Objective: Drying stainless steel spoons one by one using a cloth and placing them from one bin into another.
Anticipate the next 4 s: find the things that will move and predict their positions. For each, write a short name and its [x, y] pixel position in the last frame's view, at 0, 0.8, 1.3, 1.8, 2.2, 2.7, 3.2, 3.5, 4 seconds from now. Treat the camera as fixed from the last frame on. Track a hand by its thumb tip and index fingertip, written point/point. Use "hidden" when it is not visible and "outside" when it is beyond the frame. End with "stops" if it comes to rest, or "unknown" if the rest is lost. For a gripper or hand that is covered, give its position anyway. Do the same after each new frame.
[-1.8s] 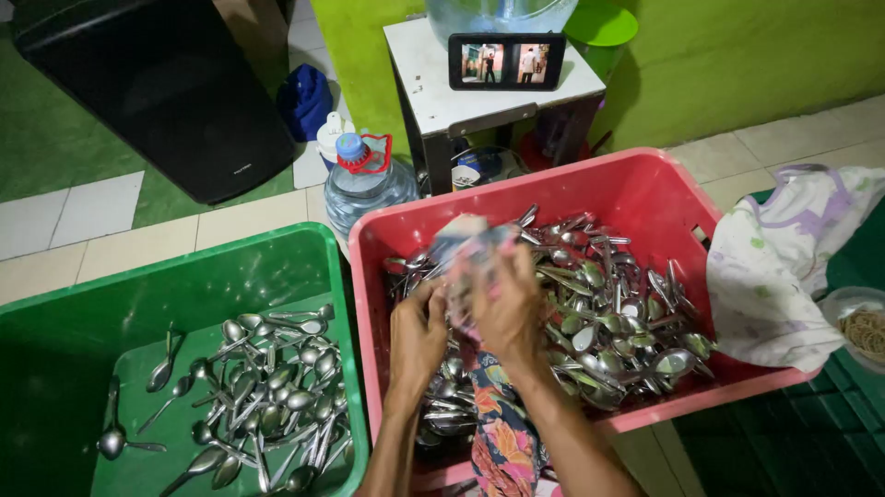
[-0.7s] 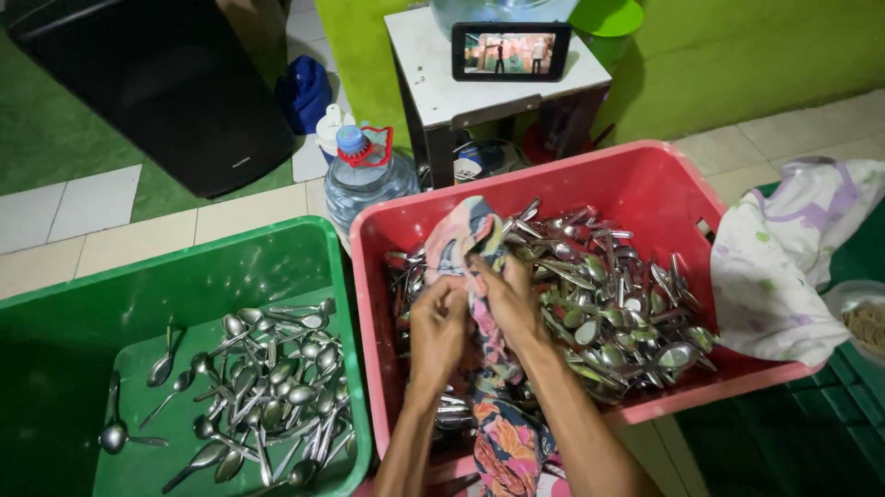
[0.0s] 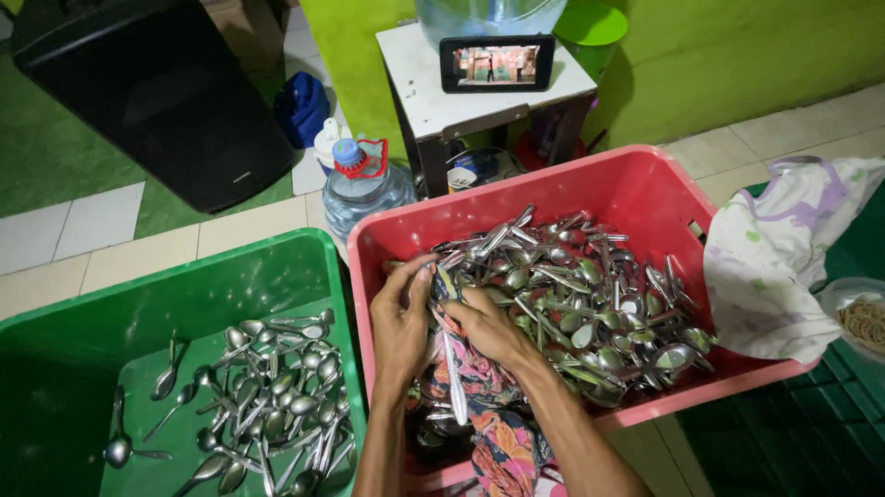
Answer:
floral cloth: [481, 387] [473, 378] [483, 378] [487, 362] [463, 410] [465, 396] [458, 400] [511, 325] [537, 315]
steel spoon: [451, 362] [475, 368] [434, 358] [443, 302] [378, 299] [362, 312] [340, 344] hidden hidden
left hand: [430, 273]/[440, 256] [433, 276]/[425, 281] [434, 280]/[443, 304] [431, 282]/[442, 277] [339, 270]/[364, 273] [310, 278]/[321, 263] [261, 291]/[281, 279] [185, 326]/[127, 322] [435, 338]/[432, 339]
right hand: [419, 292]/[431, 314] [455, 314]/[458, 334] [444, 277]/[413, 285] [470, 270]/[467, 254] [406, 330]/[419, 355] [406, 366]/[427, 367] [414, 375]/[428, 372] [564, 268]/[563, 271] [616, 249]/[604, 246]

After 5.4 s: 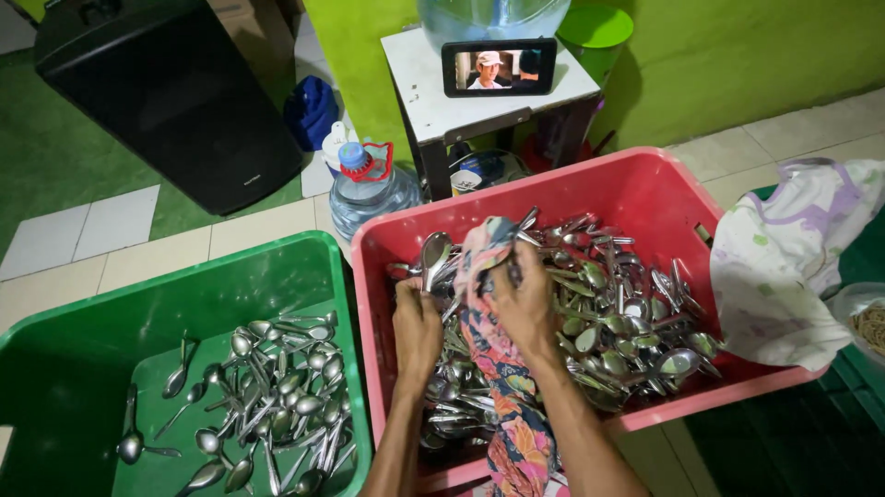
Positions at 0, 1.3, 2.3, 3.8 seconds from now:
floral cloth: [498, 359] [508, 390] [505, 360] [498, 368]
steel spoon: [431, 269] [459, 291] hidden [452, 313]
left hand: [425, 295]/[426, 285] [455, 310]/[462, 304] [472, 321]/[497, 337] [470, 316]/[462, 275]
right hand: [497, 263]/[499, 252] [481, 266]/[486, 254] [486, 272]/[479, 253] [505, 296]/[494, 296]

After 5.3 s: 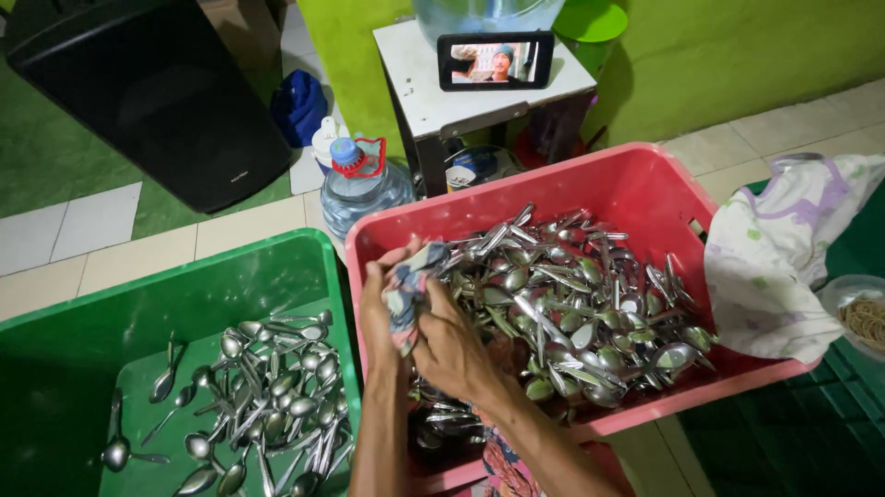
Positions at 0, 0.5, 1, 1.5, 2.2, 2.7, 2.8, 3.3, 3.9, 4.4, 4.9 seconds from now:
floral cloth: [411, 297] [390, 356] [450, 382] [470, 363] [496, 413] [494, 371] [492, 379] [478, 382] [458, 390] [446, 396] [496, 378]
steel spoon: hidden [370, 306] [382, 287] hidden hidden [456, 290] [455, 296] [450, 330] [381, 333] [381, 304] [415, 271]
left hand: [373, 263]/[404, 253] [331, 266]/[351, 271] [346, 265]/[363, 243] [425, 274]/[422, 233] [461, 291]/[451, 248] [427, 289]/[431, 249] [438, 293]/[435, 253] [413, 270]/[429, 244] [345, 260]/[376, 259] [356, 265]/[388, 256] [424, 274]/[413, 267]
right hand: [402, 327]/[395, 322] [408, 357]/[396, 328] [429, 318]/[433, 322] [439, 296]/[434, 289] [471, 293]/[469, 293] [490, 273]/[486, 279] [478, 275]/[470, 284] [432, 313]/[438, 321] [437, 330]/[440, 312] [418, 347]/[402, 322] [465, 264]/[467, 261]

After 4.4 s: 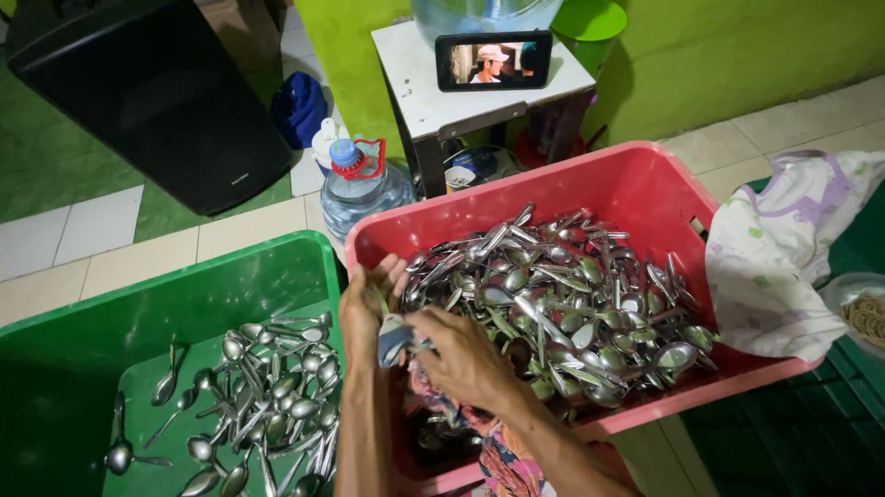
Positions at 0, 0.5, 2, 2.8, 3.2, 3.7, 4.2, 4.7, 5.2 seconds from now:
floral cloth: [445, 398] [495, 380] [493, 426] [480, 396] [469, 400] [487, 349] [493, 344] [487, 323] [486, 335]
steel spoon: [380, 306] [414, 273] [415, 275] [425, 284] [394, 303] hidden hidden hidden hidden
left hand: [356, 268]/[388, 258] [423, 276]/[412, 269] [395, 275]/[418, 252] [407, 265]/[442, 262] [359, 273]/[393, 290] [231, 332]/[260, 329] [489, 288]/[489, 321] [447, 285]/[459, 275] [420, 275]/[418, 268]
right hand: [417, 349]/[401, 324] [463, 266]/[465, 263] [418, 308]/[418, 307] [435, 279]/[428, 293] [415, 362]/[411, 361] [502, 251]/[487, 272] [505, 267]/[506, 243] [562, 236]/[531, 222] [470, 273]/[466, 274]

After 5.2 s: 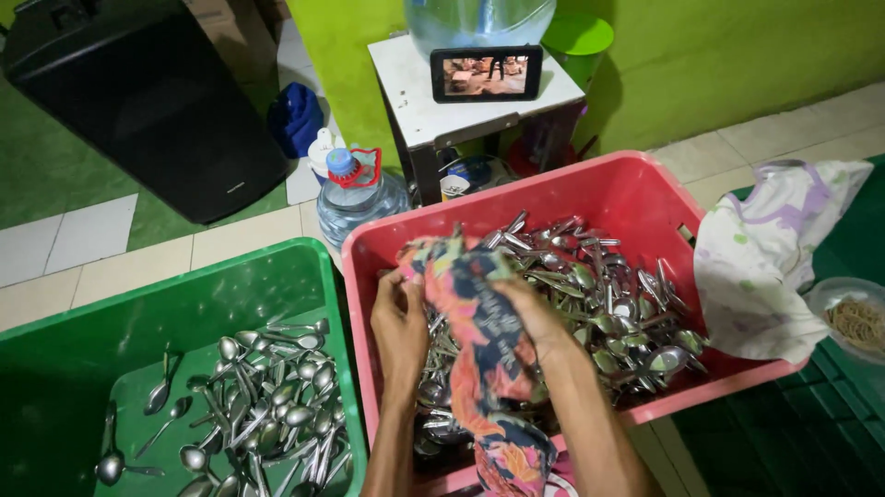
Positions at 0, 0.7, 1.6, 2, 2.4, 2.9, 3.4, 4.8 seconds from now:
floral cloth: [481, 338] [569, 322] [566, 312] [563, 311] [565, 315] [545, 326] [509, 348] [507, 377]
steel spoon: hidden hidden hidden hidden hidden [439, 243] [471, 290] [453, 292]
left hand: [417, 279]/[414, 273] [444, 330]/[431, 322] [531, 311]/[529, 302] [520, 317]/[519, 308] [507, 323]/[509, 342] [441, 281]/[448, 273] [470, 306]/[483, 312] [455, 308]/[462, 309]
right hand: [465, 277]/[461, 278] [666, 232]/[597, 235] [619, 231]/[584, 237] [617, 236]/[586, 241] [619, 233]/[586, 239] [540, 246]/[544, 247] [505, 257]/[503, 244] [461, 286]/[462, 265]

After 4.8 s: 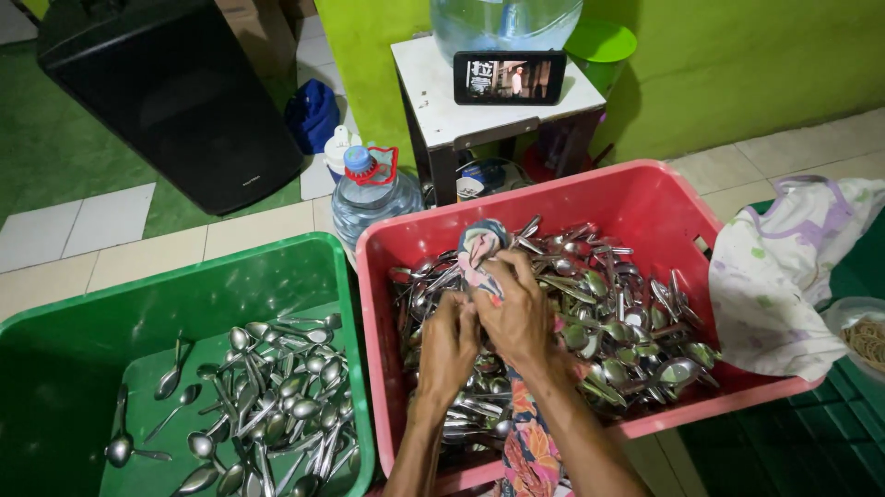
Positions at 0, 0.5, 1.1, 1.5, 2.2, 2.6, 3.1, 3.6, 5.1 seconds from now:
floral cloth: [520, 380] [521, 374] [512, 355] [525, 349] [503, 375] [492, 378] [441, 273] [426, 312] [509, 403]
steel spoon: [470, 293] [481, 299] [496, 272] [516, 275] [462, 283] [435, 300] hidden hidden [413, 291]
left hand: [471, 309]/[477, 311] [482, 311]/[490, 316] [481, 311]/[493, 315] [508, 340]/[511, 349] [456, 283]/[456, 255] [423, 272]/[440, 262] [410, 273]/[432, 257] [387, 270]/[396, 261] [390, 269]/[379, 261]
right hand: [478, 287]/[480, 267] [497, 277]/[499, 262] [500, 267]/[507, 264] [534, 254]/[541, 262] [454, 309]/[459, 310] [440, 310]/[444, 321] [439, 306]/[431, 293] [430, 351]/[428, 312] [455, 324]/[462, 296]

